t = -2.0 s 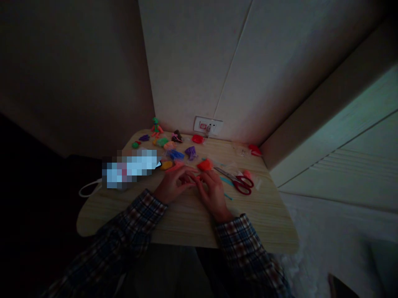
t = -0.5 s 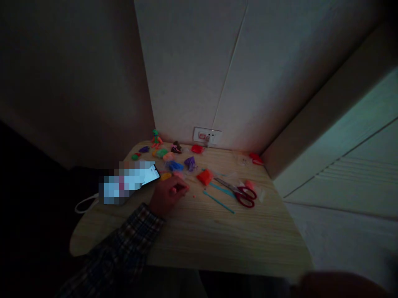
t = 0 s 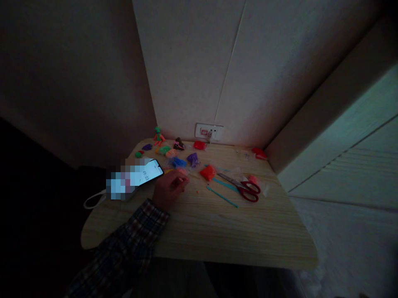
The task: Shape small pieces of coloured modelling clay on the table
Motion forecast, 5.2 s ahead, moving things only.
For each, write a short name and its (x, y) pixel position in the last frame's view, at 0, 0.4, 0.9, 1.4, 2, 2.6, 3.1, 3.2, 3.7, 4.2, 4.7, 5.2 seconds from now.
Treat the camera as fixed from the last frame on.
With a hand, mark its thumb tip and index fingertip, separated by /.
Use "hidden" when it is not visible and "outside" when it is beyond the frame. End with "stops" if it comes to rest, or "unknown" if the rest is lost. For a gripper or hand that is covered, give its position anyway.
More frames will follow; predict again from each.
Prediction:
small orange-pink clay piece: (183, 180) (182, 177) (191, 182) (193, 185) (191, 189) (191, 188) (191, 187) (190, 186) (191, 185) (190, 186) (188, 189) (192, 187)
left hand: (185, 180)/(185, 181) (185, 177)/(186, 178) (188, 179)/(191, 180) (192, 186)/(196, 184) (192, 185)/(190, 190) (192, 191)/(196, 188) (192, 186)/(191, 189) (192, 186)/(191, 188) (195, 190)/(192, 187) (192, 186)/(189, 186) (193, 188)/(187, 193) (194, 188)/(190, 185)

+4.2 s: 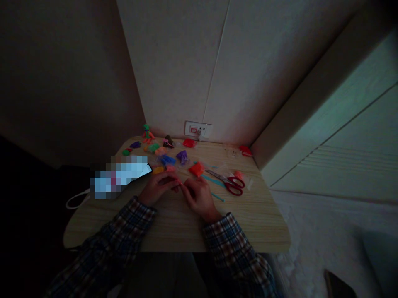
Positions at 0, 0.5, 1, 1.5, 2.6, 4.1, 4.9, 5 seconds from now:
right hand: (181, 186)/(184, 194) (183, 184)/(187, 195) (181, 186)/(179, 193) (182, 185)/(182, 192) (184, 183)/(183, 192) (180, 185)/(177, 187) stops

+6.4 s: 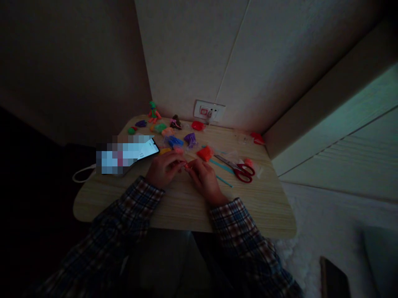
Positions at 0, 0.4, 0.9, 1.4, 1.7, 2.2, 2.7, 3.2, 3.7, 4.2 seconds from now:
left hand: (186, 163)/(186, 166) (186, 164)/(186, 167) (186, 167)/(188, 169) (185, 165)/(189, 165) (186, 168)/(189, 164) (182, 165)/(189, 164) (185, 175)/(190, 169) (184, 169)/(190, 168) (183, 166)/(188, 163) (187, 170)/(186, 173)
right hand: (186, 169)/(185, 171) (184, 170)/(188, 174) (184, 170)/(188, 175) (183, 173)/(187, 175) (183, 173)/(185, 175) (189, 171)/(191, 178) (187, 170)/(187, 179) (199, 164)/(197, 179) (205, 160)/(203, 176) (205, 161)/(202, 176)

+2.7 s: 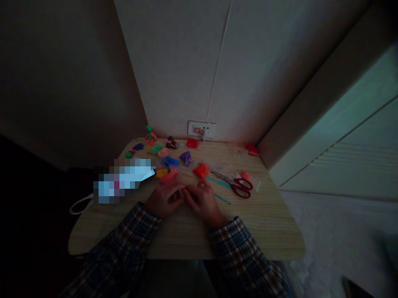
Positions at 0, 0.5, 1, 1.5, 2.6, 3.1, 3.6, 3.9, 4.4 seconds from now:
small orange-pink clay piece: (185, 188) (185, 186) (181, 184) (183, 192) (177, 189) (175, 182) (175, 179) (169, 184) (174, 182)
left hand: (182, 196)/(187, 189) (181, 191)/(187, 188) (179, 188)/(184, 183) (183, 191)/(183, 194) (180, 188)/(179, 189) (177, 183)/(178, 184) (174, 182)/(180, 180) (166, 179)/(173, 177) (168, 181)/(178, 180)
right hand: (184, 191)/(185, 200) (195, 184)/(195, 199) (201, 180)/(200, 196) (200, 180)/(199, 195) (194, 183)/(194, 197) (200, 183)/(200, 199) stops

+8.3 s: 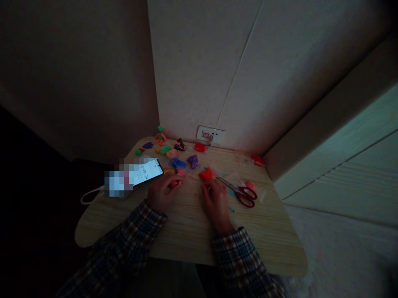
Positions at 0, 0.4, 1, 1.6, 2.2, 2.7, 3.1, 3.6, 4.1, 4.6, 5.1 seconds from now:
small orange-pink clay piece: (179, 183) (180, 182) (177, 181) (178, 183) (183, 185) (193, 187) (194, 194) (194, 194) (197, 195) (194, 195) (194, 195)
tiny orange clay bit: (199, 195) hidden hidden hidden (196, 187) (198, 187) hidden hidden hidden hidden hidden
left hand: (181, 181)/(183, 180) (183, 182)/(184, 180) (180, 181)/(180, 181) (182, 183)/(180, 188) (188, 184)/(186, 186) (195, 187)/(192, 188) (196, 195)/(191, 196) (195, 196)/(193, 195) (196, 198)/(194, 194) stops
right hand: (204, 185)/(202, 188) (198, 192)/(195, 194) (199, 190)/(194, 191) (197, 191)/(193, 193) (200, 191)/(194, 190) (198, 191)/(192, 195) (194, 197)/(193, 203) stops

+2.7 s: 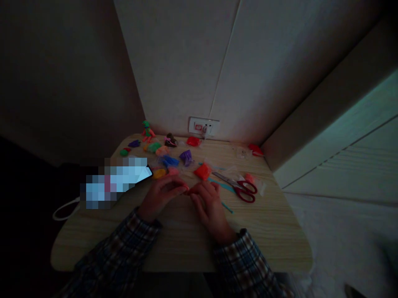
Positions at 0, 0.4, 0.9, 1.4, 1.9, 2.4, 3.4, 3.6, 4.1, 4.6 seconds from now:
small orange-pink clay piece: (187, 190) (188, 197) (188, 197) (192, 198) (188, 199) (188, 198) (182, 198) (187, 196) stops
left hand: (188, 189)/(186, 190) (190, 199)/(185, 199) (190, 199)/(187, 198) (190, 202)/(188, 197) (188, 200)/(185, 201) (188, 202)/(186, 197) (186, 197)/(182, 198) (188, 198)/(188, 197) (188, 201)/(186, 191) (187, 197)/(185, 197)
right hand: (192, 193)/(187, 198) (188, 201)/(188, 207) (189, 200)/(190, 209) (190, 197)/(190, 209) (188, 201)/(189, 210) (188, 199)/(189, 209) (194, 197)/(192, 210) (188, 199)/(187, 207) stops

